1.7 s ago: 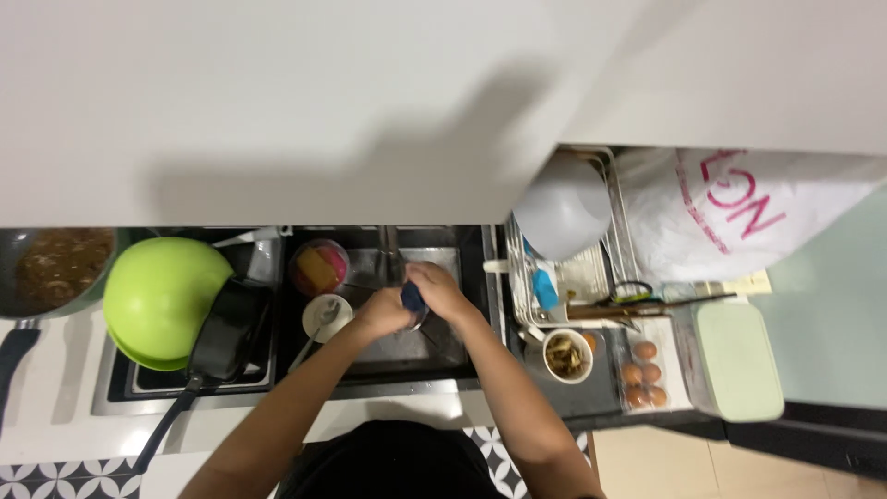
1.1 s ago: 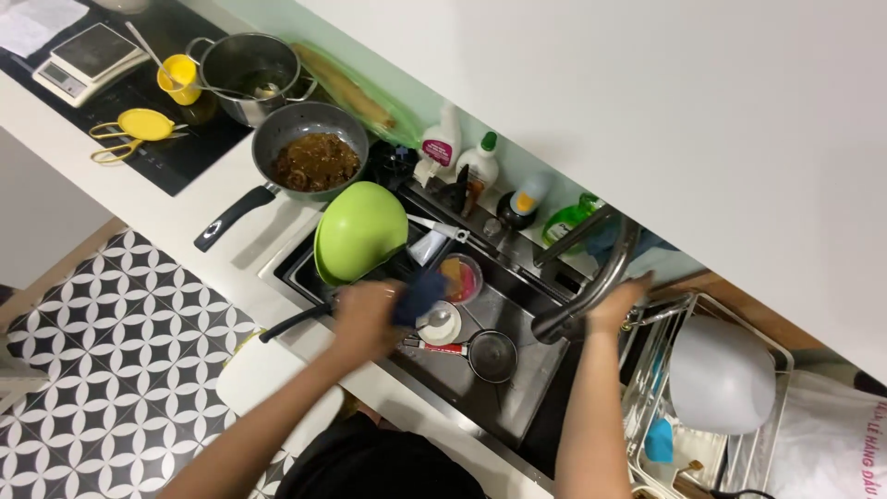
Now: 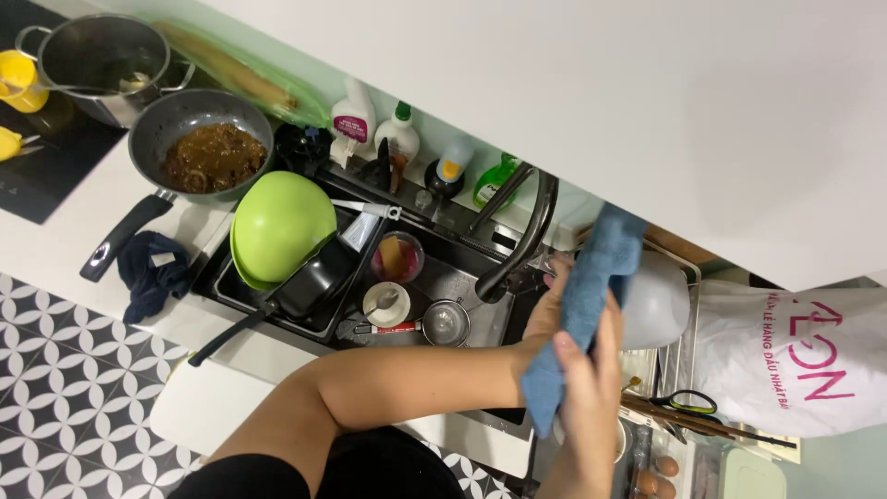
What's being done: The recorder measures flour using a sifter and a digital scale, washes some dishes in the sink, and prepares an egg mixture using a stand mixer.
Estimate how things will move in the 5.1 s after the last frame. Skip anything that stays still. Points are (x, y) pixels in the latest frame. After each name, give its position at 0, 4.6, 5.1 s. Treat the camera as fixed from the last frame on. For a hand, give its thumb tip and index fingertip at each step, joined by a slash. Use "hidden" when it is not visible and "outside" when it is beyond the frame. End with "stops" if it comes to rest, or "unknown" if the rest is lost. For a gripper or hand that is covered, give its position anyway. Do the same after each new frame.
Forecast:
black saucepan with long handle: (317, 277) outside outside
left hand: (528, 316)/(530, 310) outside unknown

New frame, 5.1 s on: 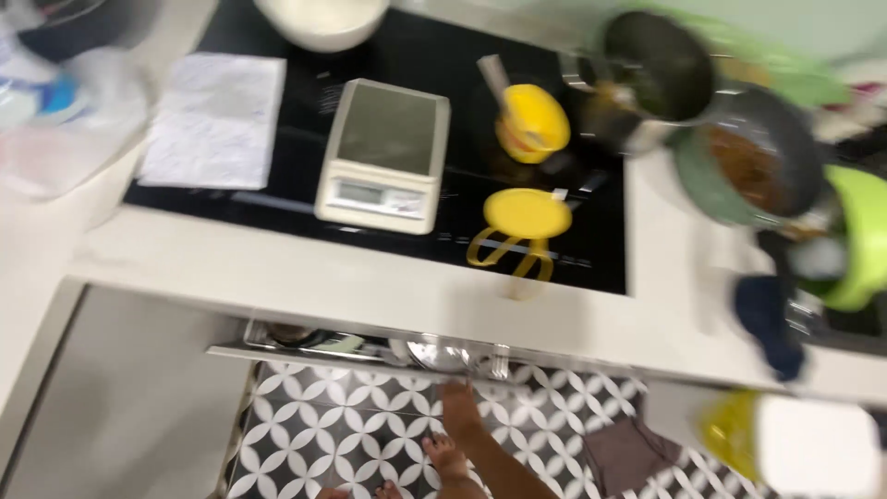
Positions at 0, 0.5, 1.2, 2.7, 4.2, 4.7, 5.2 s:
dark navy cloth: (766, 322) (766, 322) (603, 344) (323, 121) hidden hidden hidden
grey pull-out cookware drawer: (363, 366) (416, 339) hidden hidden hidden hidden hidden
white digital kitchen scale: (384, 155) (384, 155) (384, 155) (421, 210) hidden hidden hidden
right hand: (444, 416)/(440, 399) (870, 377)/outside (770, 341)/(757, 324) (458, 187)/(454, 178) unknown

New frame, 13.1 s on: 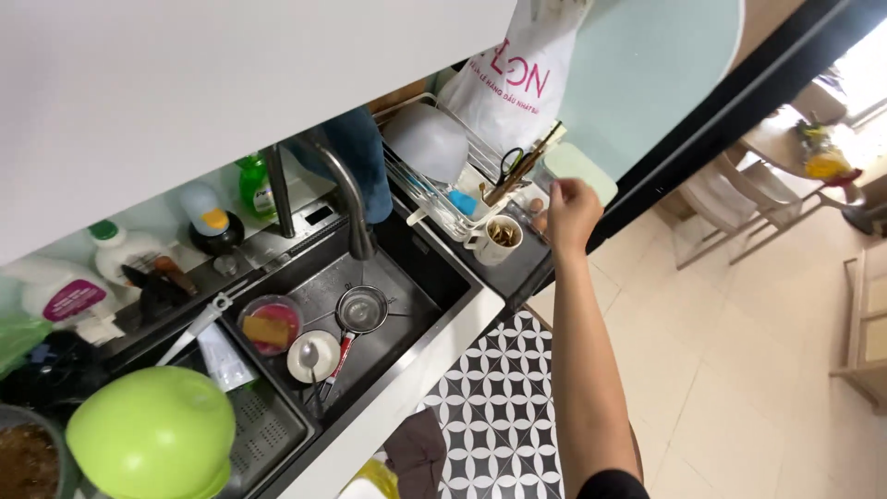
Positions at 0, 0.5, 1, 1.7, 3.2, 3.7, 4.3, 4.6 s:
grey frying pan with brown food: (31, 457) (31, 457) (31, 457) outside outside stops
right hand: (556, 185)/(558, 186) (510, 176)/(515, 168) (445, 254)/(449, 266) outside outside outside outside outside

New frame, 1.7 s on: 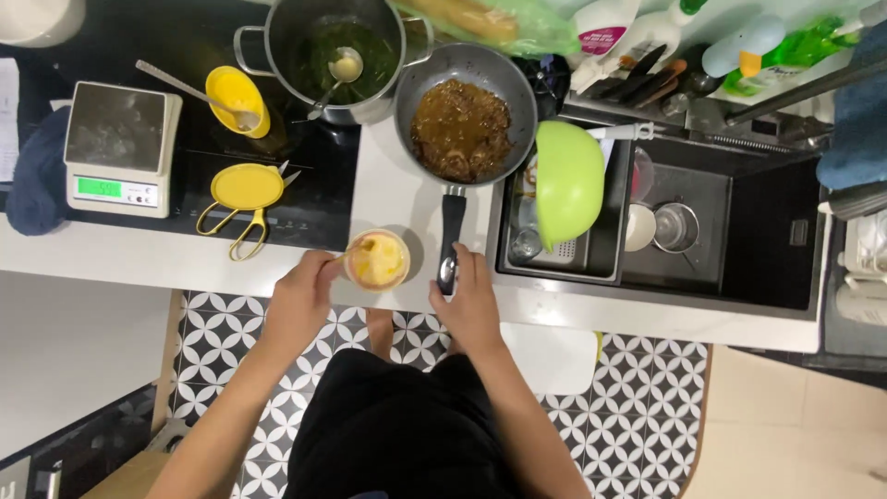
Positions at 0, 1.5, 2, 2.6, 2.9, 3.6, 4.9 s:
small bowl of butter: (377, 259) (377, 259) (373, 261) (372, 243) (363, 241) (89, 167) outside
small wooden stirring spoon: (352, 251) (339, 244) (339, 244) (340, 214) (322, 229) (0, 141) outside
left hand: (330, 269)/(326, 253) (324, 232)/(326, 227) (324, 232)/(325, 230) (318, 206)/(319, 203) (302, 217)/(303, 216) outside outside
right hand: (435, 286)/(458, 244) (459, 443)/(443, 401) (360, 304)/(405, 227) (350, 279)/(382, 198) (334, 269)/(356, 197) (38, 205)/(33, 103) (95, 204)/(95, 164)

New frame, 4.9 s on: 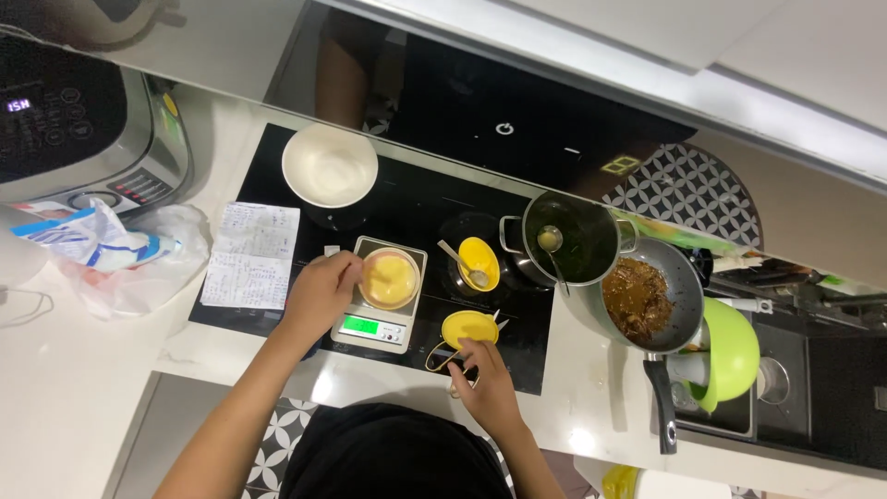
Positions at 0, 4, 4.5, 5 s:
yellow flour sifter: (470, 331) hidden hidden (491, 317)
right hand: (451, 370)/(462, 340) outside outside outside

